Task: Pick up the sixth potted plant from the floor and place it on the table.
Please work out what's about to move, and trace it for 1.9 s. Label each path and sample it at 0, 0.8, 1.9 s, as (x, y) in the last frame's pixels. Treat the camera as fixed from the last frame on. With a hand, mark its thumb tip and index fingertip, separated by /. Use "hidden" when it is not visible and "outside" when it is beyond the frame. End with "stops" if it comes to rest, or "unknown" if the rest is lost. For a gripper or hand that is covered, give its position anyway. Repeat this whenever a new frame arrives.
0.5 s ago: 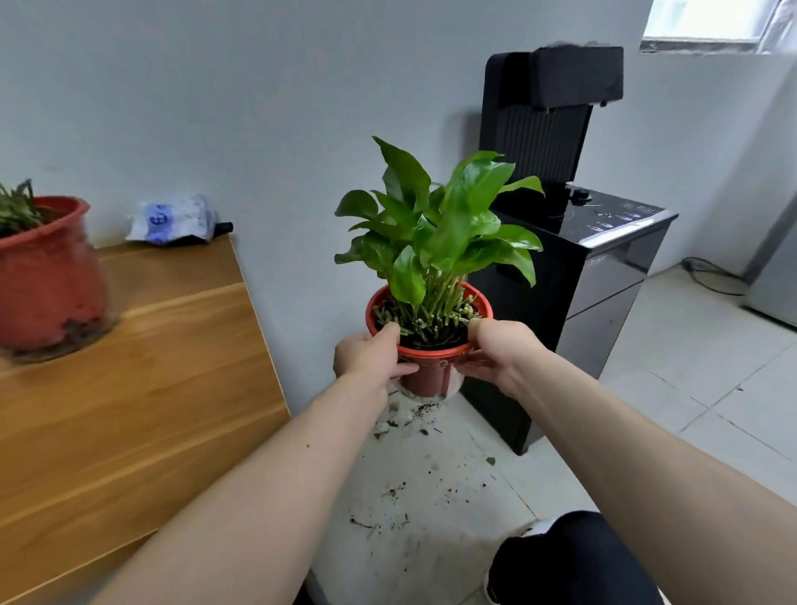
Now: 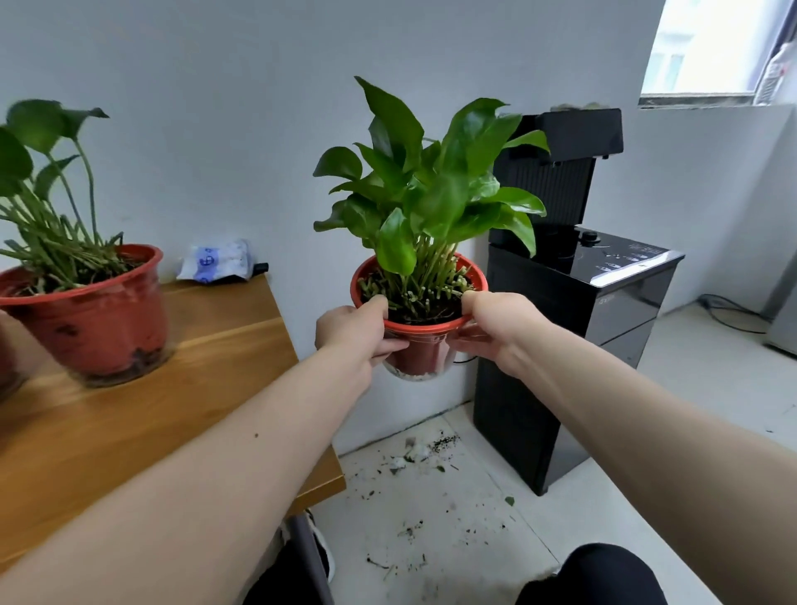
leafy green plant in red pot: (421, 272) (231, 253) (30, 320)
left hand: (378, 313)/(380, 309) (185, 323)/(193, 312) outside
right hand: (461, 308)/(453, 307) (307, 305)/(299, 300) (141, 356)/(140, 354)

